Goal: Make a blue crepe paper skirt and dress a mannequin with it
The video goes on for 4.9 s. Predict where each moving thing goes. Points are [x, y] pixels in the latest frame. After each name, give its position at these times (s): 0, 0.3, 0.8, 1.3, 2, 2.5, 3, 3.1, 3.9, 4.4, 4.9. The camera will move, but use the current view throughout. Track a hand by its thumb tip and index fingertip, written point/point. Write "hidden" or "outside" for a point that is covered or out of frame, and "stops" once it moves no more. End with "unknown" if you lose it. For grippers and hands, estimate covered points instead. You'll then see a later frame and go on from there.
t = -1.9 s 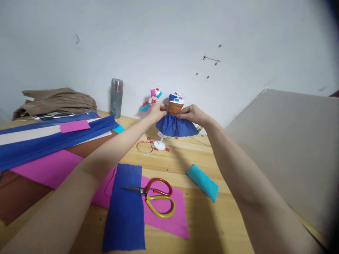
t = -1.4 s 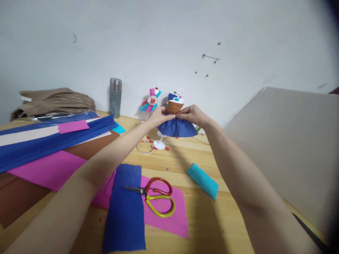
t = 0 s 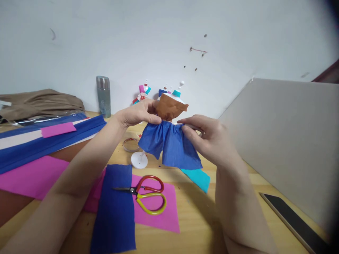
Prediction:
small white mannequin with brown paper bodice: [166, 119] [169, 118] [171, 123] [170, 127] [168, 126] [173, 122] [164, 120] [163, 120] [161, 122] [162, 120] [162, 119]
blue crepe paper skirt: [169, 143] [169, 139] [167, 142] [165, 145] [157, 141] [169, 137] [162, 139] [160, 139] [154, 141] [155, 139] [157, 136]
thin roll of white tape: hidden hidden hidden hidden [181, 141] [181, 141] [181, 141] [181, 141] [185, 139] [182, 134] [184, 126]
left hand: [167, 125]/[169, 116] [166, 126]/[175, 112] [168, 130]/[174, 116] [165, 133]/[172, 121] [165, 130]/[165, 121] [173, 123]/[167, 124] [171, 127]/[166, 122] [170, 126]/[163, 122] [166, 127]/[162, 123] [159, 121]/[170, 118] [160, 120]/[168, 116]
right hand: [183, 127]/[174, 128] [186, 123]/[180, 126] [184, 124]/[180, 130] [174, 129]/[170, 132] [171, 132]/[171, 133] [177, 126]/[175, 128] [169, 125]/[170, 128] [167, 125]/[169, 129] [179, 130]/[180, 134] [181, 123]/[181, 122] [181, 122]/[183, 121]

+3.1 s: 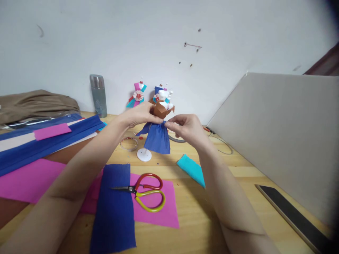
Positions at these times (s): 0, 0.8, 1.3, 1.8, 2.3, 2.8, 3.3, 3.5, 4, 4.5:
small white mannequin with brown paper bodice: [159, 118] [157, 120] [158, 118] [159, 117] [157, 116] [153, 111] [150, 107] [149, 105] [153, 109] [156, 112]
blue crepe paper skirt: [157, 137] [151, 139] [152, 137] [154, 134] [151, 132] [148, 127] [146, 122] [145, 122] [148, 127] [149, 130]
thin roll of white tape: [177, 137] [181, 136] [178, 131] [179, 123] [177, 121] [171, 114] [166, 106] [164, 104] [172, 108] [173, 109]
scissors with red and yellow handles: [137, 191] [137, 191] [137, 191] [137, 191] [137, 191] [137, 191] [148, 190] [171, 189] [182, 146] [177, 139]
left hand: [166, 123]/[159, 120] [162, 125]/[158, 121] [155, 119]/[166, 115] [156, 118]/[165, 114] [154, 115]/[167, 108] [151, 110]/[159, 106] [148, 104]/[156, 100] [147, 104]/[155, 98] [150, 109]/[162, 97] [154, 111]/[165, 105]
right hand: [163, 123]/[165, 127] [175, 127]/[177, 131] [177, 120]/[177, 119] [177, 119]/[179, 118] [200, 110]/[195, 105] [154, 195]/[145, 193] [163, 187]/[150, 185] [182, 188]/[169, 184] [172, 152]/[172, 142] [169, 145]/[168, 135]

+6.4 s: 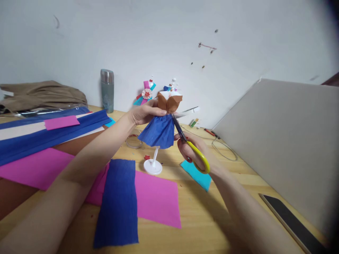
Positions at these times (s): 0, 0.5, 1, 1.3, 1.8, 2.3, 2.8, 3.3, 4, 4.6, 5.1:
small white mannequin with brown paper bodice: [168, 113] [167, 114] [165, 110] [166, 113] [166, 117] [167, 127] [159, 108] [167, 107] [164, 104] [171, 114] [175, 120]
blue crepe paper skirt: [159, 131] [158, 132] [156, 128] [157, 130] [154, 134] [152, 144] [151, 126] [166, 126] [164, 124] [166, 135] [169, 142]
thin roll of white tape: [187, 111] [185, 114] [183, 107] [184, 108] [187, 113] [190, 118] [179, 142] [174, 159] stops
scissors with red and yellow handles: [186, 139] [186, 140] [191, 152] [193, 169] [187, 182] [177, 189] stops
left hand: [168, 112]/[174, 109] [165, 116]/[173, 110] [163, 112]/[174, 104] [164, 115]/[175, 105] [164, 118]/[175, 110] [166, 128]/[180, 122] [158, 109]/[170, 101] [170, 110]/[172, 103] [165, 106]/[170, 101] [172, 115]/[179, 106] [175, 122]/[179, 114]

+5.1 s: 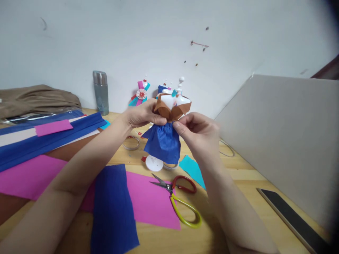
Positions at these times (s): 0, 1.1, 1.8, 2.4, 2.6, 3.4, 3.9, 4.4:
small white mannequin with brown paper bodice: [168, 121] [169, 119] [167, 118] [154, 102] [154, 102] [169, 116] [177, 108] [166, 100]
blue crepe paper skirt: [163, 143] [161, 141] [158, 138] [151, 123] [151, 122] [165, 132] [172, 127] [163, 119]
left hand: [167, 123]/[172, 114] [169, 120]/[173, 116] [166, 118]/[170, 112] [154, 99]/[158, 99] [154, 98]/[158, 99] [177, 115]/[171, 114] [176, 109]/[174, 111] [169, 101]/[169, 99]
right hand: [170, 120]/[178, 128] [170, 120]/[179, 129] [173, 116]/[177, 129] [158, 135]/[169, 144] [160, 134]/[172, 145] [166, 124]/[168, 118] [176, 117]/[177, 112] [168, 129]/[172, 109]

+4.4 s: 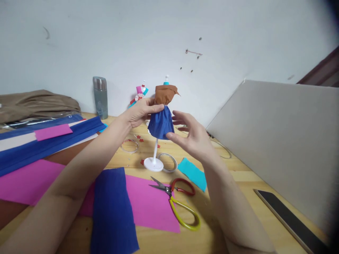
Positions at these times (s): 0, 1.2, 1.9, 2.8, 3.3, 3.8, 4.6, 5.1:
small white mannequin with brown paper bodice: [164, 104] [163, 107] [163, 106] [170, 120] [174, 123] [197, 111] [204, 108] [207, 109]
blue crepe paper skirt: [161, 123] [161, 124] [158, 123] [164, 135] [168, 137] [184, 124] [191, 122] [190, 122]
left hand: [166, 106]/[166, 103] [165, 108]/[166, 102] [168, 108]/[166, 102] [174, 124]/[173, 114] unknown
right hand: [166, 132]/[170, 113] [176, 122]/[176, 122] [170, 124]/[171, 129] [169, 126]/[172, 125] [171, 126]/[168, 124] [196, 109]/[188, 117] [208, 108]/[187, 110] [207, 110]/[193, 109]

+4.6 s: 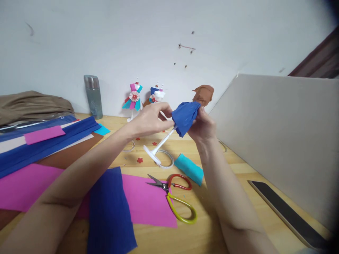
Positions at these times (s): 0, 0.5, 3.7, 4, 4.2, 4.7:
small white mannequin with brown paper bodice: [198, 104] [200, 105] [154, 113] stops
blue crepe paper skirt: [185, 118] [183, 118] [152, 125] stops
left hand: [176, 125]/[172, 121] [169, 114]/[174, 116] [158, 119]/[158, 111] unknown
right hand: [201, 103]/[181, 106] [200, 106]/[187, 105] [155, 130]/[156, 120] [157, 126]/[159, 123] [157, 126]/[159, 122] [161, 125]/[160, 127]

